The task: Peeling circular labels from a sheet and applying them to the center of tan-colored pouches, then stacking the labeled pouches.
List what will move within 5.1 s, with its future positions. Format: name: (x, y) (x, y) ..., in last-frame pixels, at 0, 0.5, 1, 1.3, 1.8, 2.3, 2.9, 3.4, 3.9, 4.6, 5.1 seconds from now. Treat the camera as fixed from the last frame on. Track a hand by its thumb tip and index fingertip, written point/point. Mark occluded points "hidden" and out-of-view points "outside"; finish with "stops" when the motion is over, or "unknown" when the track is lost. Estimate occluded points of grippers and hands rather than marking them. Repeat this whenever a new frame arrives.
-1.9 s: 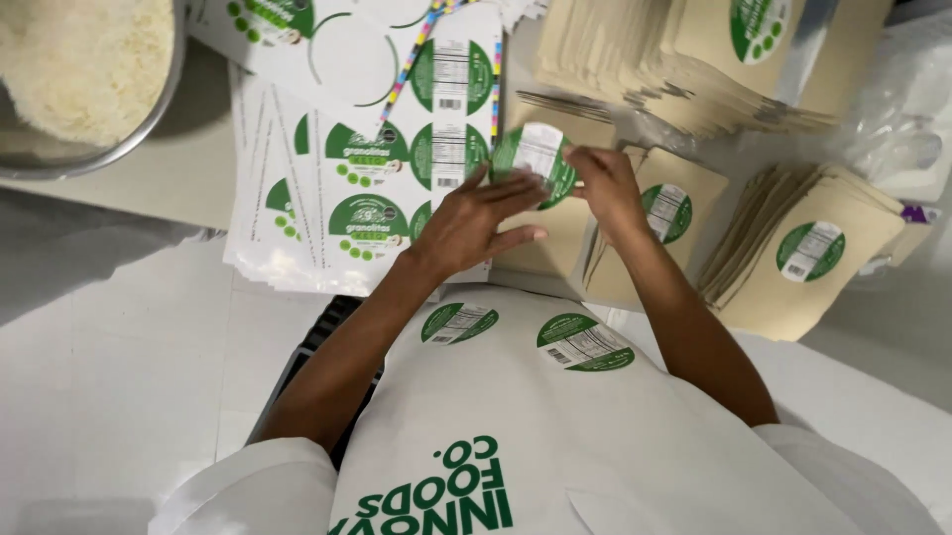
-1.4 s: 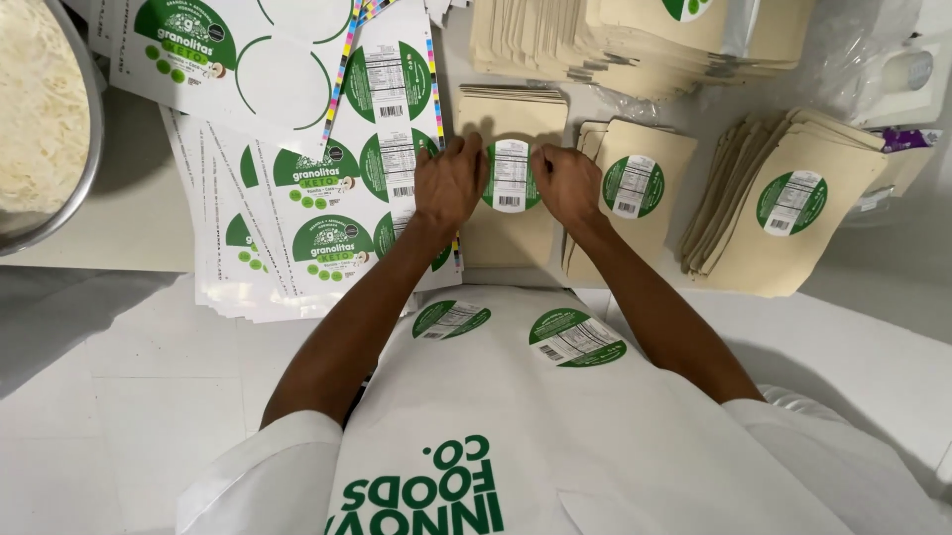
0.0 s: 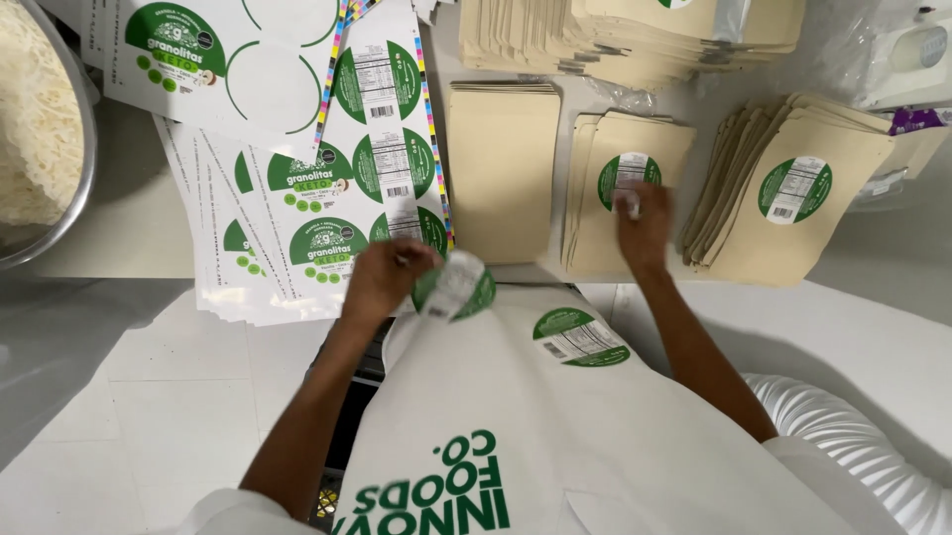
round green nutrition label: (454, 287) (501, 162) (494, 156) (503, 160) (627, 169) (627, 169) (627, 169) hidden hidden hidden hidden
round green nutrition label: (580, 337) (580, 337) (580, 337) (580, 337) (582, 320) (502, 162) (501, 157) (588, 169) (609, 201) stops
round green nutrition label: (408, 238) (408, 238) (408, 238) (408, 238) (408, 238) (408, 238) (408, 238) (408, 238) (408, 238) (364, 235) (523, 418)
tan paper pouch: (501, 175) (501, 175) (501, 175) (508, 182) (629, 186) (640, 172) (640, 172) (640, 172) hidden hidden hidden
tan paper pouch: hidden hidden hidden hidden (504, 174) (504, 174) (504, 174) (592, 187) (617, 205) stops
white sheet of green labels: (350, 169) (350, 169) (350, 169) (350, 169) (350, 169) (350, 169) (350, 169) (350, 169) (358, 169) (390, 172) (400, 193)
left hand: (433, 259)/(436, 257) (478, 139)/(471, 138) (457, 116)/(463, 94) (487, 112)/(477, 115) (565, 285)/(567, 287) (472, 140)/(468, 148) (445, 123)/(463, 95) (454, 264)/(444, 183) (449, 292)/(445, 277) (327, 234)/(340, 229) (461, 248)/(448, 211)
right hand: (622, 193)/(626, 187) (534, 137)/(539, 162) (481, 180)/(472, 148) (529, 204)/(565, 161) (659, 189)/(690, 177) (529, 132)/(536, 155) (480, 216)/(468, 179) (625, 185)/(640, 188) (442, 263)/(437, 257) (495, 254)/(486, 241) (458, 226)/(450, 204)

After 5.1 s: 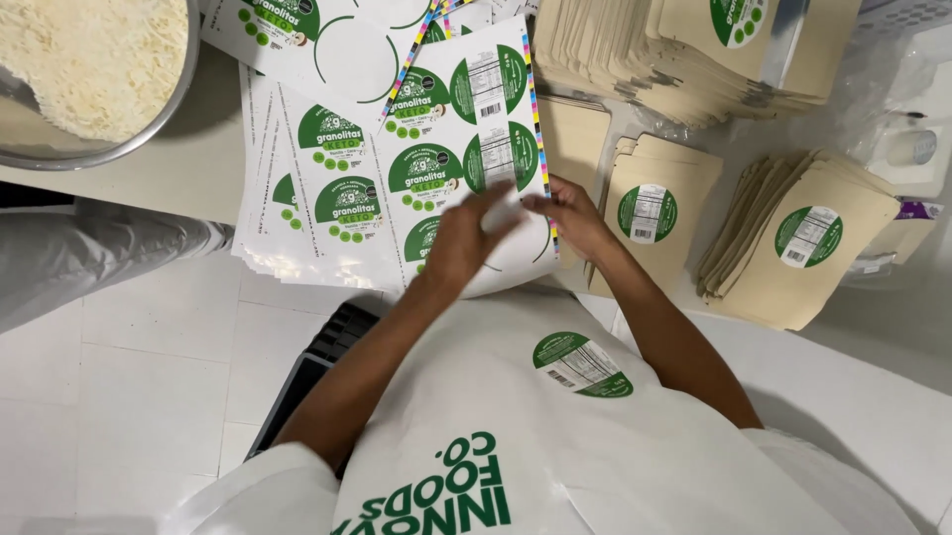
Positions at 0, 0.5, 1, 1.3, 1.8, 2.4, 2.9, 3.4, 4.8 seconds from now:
round green nutrition label: (500, 158) (500, 158) (527, 161) (494, 153) (468, 329) stops
round green nutrition label: (488, 83) (488, 83) (488, 83) (488, 83) (488, 83) (553, 59) outside (554, 165) (566, 166)
white sheet of green labels: (463, 168) (475, 172) (493, 167) (484, 157) (487, 156) (497, 160) (436, 68) (337, 2) (337, 2)
left hand: (523, 216)/(515, 182) (520, 201)/(521, 182) (531, 198)/(536, 187) (466, 156)/(471, 165) (456, 295)/(444, 263) (536, 92)/(545, 74) (184, 0)/outside (562, 202)/(528, 123) (557, 110)/(554, 106)
right hand: (518, 201)/(512, 181) (522, 209)/(518, 194) (527, 203)/(525, 187) (535, 202)/(533, 185) (534, 139)/(531, 114) (551, 118)/(543, 108) (511, 7)/outside (589, 150)/(578, 162) (590, 186)/(625, 166)

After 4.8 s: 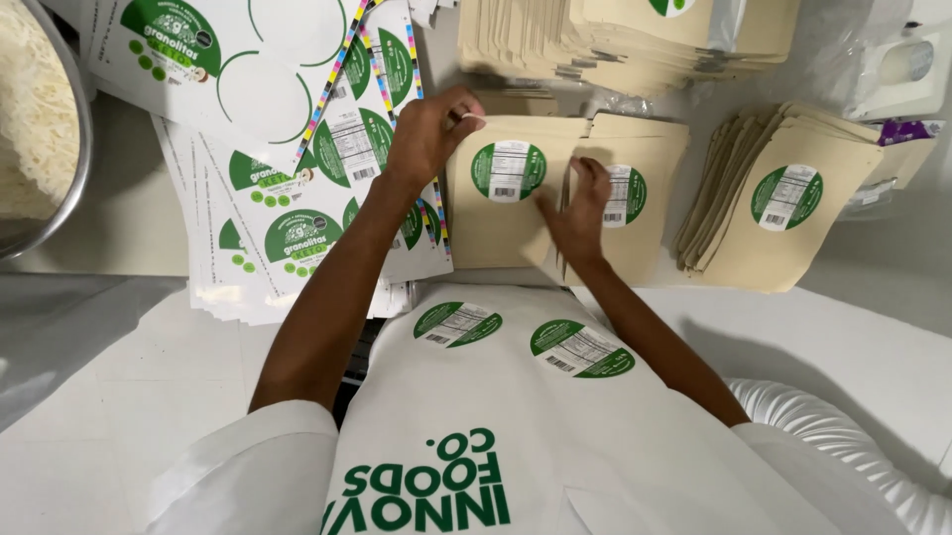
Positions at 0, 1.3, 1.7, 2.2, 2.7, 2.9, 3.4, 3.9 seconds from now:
round green nutrition label: (582, 349) (582, 349) (582, 349) (574, 355) (512, 196) (505, 174) (497, 169) (516, 177)
round green nutrition label: (457, 324) (496, 167) (498, 169) (619, 189) stops
round green nutrition label: (509, 171) (620, 189) (620, 189) hidden hidden hidden hidden hidden
tan paper pouch: (510, 193) (622, 199) (622, 199) hidden hidden hidden hidden hidden
tan paper pouch: hidden (500, 181) (503, 188) (624, 202) stops
tan paper pouch: hidden hidden hidden (501, 179) (501, 179) (501, 179) (501, 179) (516, 193)
left hand: (482, 122)/(478, 117) (469, 148)/(464, 125) (465, 117)/(471, 112) (575, 330)/(558, 330) (485, 170)/(484, 180) (484, 150)/(475, 156) (456, 130)/(468, 103) (492, 134)/(484, 122)
right hand: (536, 190)/(572, 160) (523, 144)/(542, 147) (502, 226)/(497, 190) (657, 204)/(668, 205) (546, 165)/(545, 191) (537, 147)/(541, 170) (503, 165)/(498, 137) (562, 193)/(566, 198)

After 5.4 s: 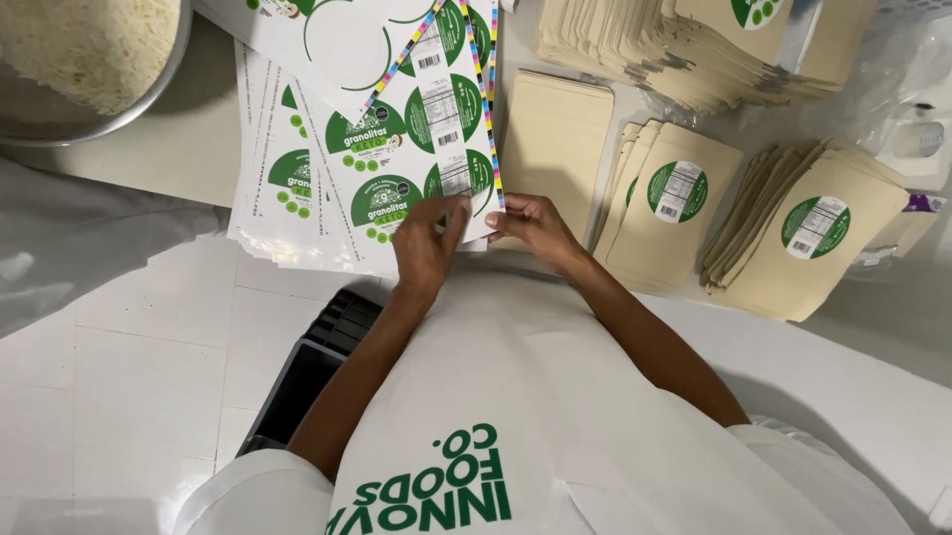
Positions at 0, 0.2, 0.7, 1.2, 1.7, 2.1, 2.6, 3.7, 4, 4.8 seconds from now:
round green nutrition label: (457, 180) (445, 175) (578, 340) stops
round green nutrition label: (442, 113) (442, 113) (442, 113) (481, 151) (470, 314) stops
round green nutrition label: (430, 37) (430, 37) (430, 37) (430, 37) (430, 37) (548, 66) outside (577, 167) (564, 150) (580, 154)
tan paper pouch: (550, 158) (550, 158) (550, 158) (550, 158) (550, 158) (550, 158) (550, 158) (550, 158) (550, 158) (579, 171)
white sheet of green labels: (403, 126) (419, 130) (451, 152) (472, 155) (492, 156) (505, 154) (514, 132) outside stops
left hand: (466, 204)/(462, 200) (406, 173)/(415, 172) (553, 283)/(558, 265) (464, 141)/(466, 136) (453, 324)/(461, 284) (542, 119)/(552, 94) outside (549, 146)/(536, 152) (537, 131)/(530, 129) (565, 109)/(561, 101)
right hand: (482, 217)/(476, 206) (515, 220)/(510, 211) (516, 177)/(516, 171) (532, 194)/(529, 185) (534, 113)/(541, 124) (555, 117)/(548, 103) (577, 78)/(577, 73) (600, 151)/(589, 174) (587, 136)/(586, 153) (602, 186)/(619, 172)

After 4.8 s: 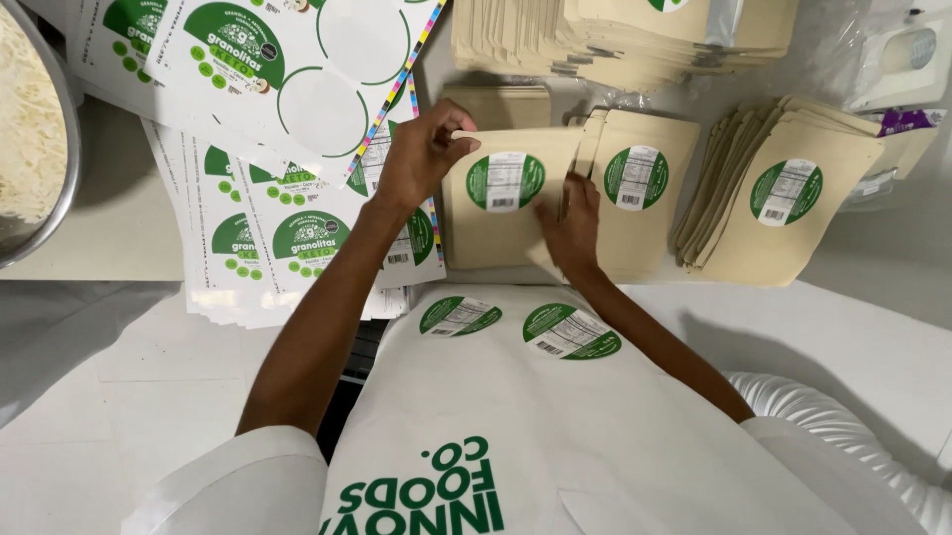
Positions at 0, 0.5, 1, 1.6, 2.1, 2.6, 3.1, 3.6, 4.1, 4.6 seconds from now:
round green nutrition label: (571, 331) (571, 331) (571, 331) (571, 331) (571, 331) (571, 339) (497, 181) (492, 173) (502, 182) (647, 173)
round green nutrition label: (460, 317) (458, 284) (494, 171) (495, 165) (497, 170) (619, 180) (619, 180) (619, 180) (619, 180) hidden
round green nutrition label: (506, 181) (617, 178) (617, 178) (617, 178) (617, 178) hidden hidden hidden hidden hidden
tan paper pouch: (509, 198) (618, 197) (618, 197) (618, 197) (618, 197) hidden hidden hidden hidden hidden
tan paper pouch: hidden (496, 180) (496, 180) (496, 180) (501, 191) (623, 197) (623, 195) (623, 195) (623, 195) hidden
tan paper pouch: hidden hidden hidden hidden hidden (494, 179) (494, 179) (494, 179) (504, 199) (647, 193)
white sheet of green labels: (299, 45) (299, 45) (299, 45) (299, 45) (299, 45) (299, 45) (299, 45) (299, 45) (299, 45) outside
left hand: (477, 143)/(470, 136) (439, 264)/(438, 254) (470, 146)/(466, 151) (446, 139)/(456, 101) (470, 121)/(467, 120) (563, 322)/(560, 317) (472, 161)/(470, 169) (461, 144)/(464, 123) (477, 136)/(478, 123) (332, 52)/outside
right hand: (541, 202)/(558, 184) (610, 194)/(614, 182) (522, 147)/(526, 170) (475, 202)/(461, 171) (518, 211)/(558, 164) (653, 198)/(683, 188) (527, 150)/(531, 175) (513, 145)/(529, 140) (529, 208)/(563, 174) (686, 200)/(692, 202)

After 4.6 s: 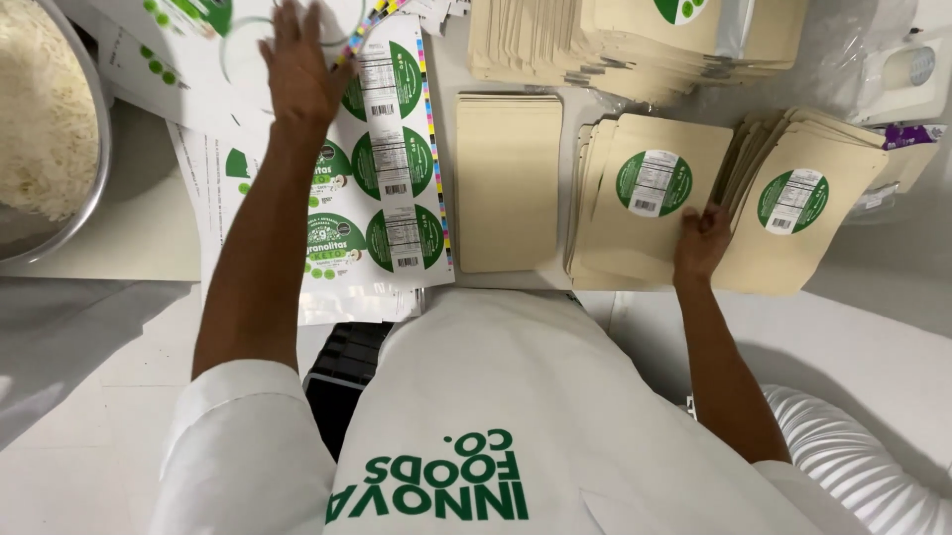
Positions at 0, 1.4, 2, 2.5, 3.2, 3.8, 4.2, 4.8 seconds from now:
round green nutrition label: (405, 238) (390, 253) (533, 415) stops
round green nutrition label: (391, 162) (391, 162) (391, 162) (432, 194) (463, 340) stops
round green nutrition label: (381, 80) (381, 80) (381, 80) (381, 80) (381, 80) (376, 73) (146, 152) (504, 204)
white sheet of green labels: (260, 12) (192, 139) (192, 139) (192, 139) (192, 139) hidden hidden hidden
white sheet of green labels: (351, 168) (353, 193) (392, 205) (420, 204) (419, 224) (417, 193) (335, 50) (323, 46)
left hand: (352, 62)/(310, 3) (374, 252)/(373, 249) (474, 276)/(465, 251) (389, 221)/(394, 216) (454, 210)/(440, 156) (306, 116)/(334, 126) (81, 229)/(92, 200) (492, 213)/(443, 158)
right hand: (691, 209)/(697, 210) (456, 274)/(448, 260) (467, 231)/(462, 211) (492, 243)/(488, 231) (468, 195)/(466, 177) (477, 172)/(484, 172) (447, 33)/(453, 43) (518, 181)/(513, 199)

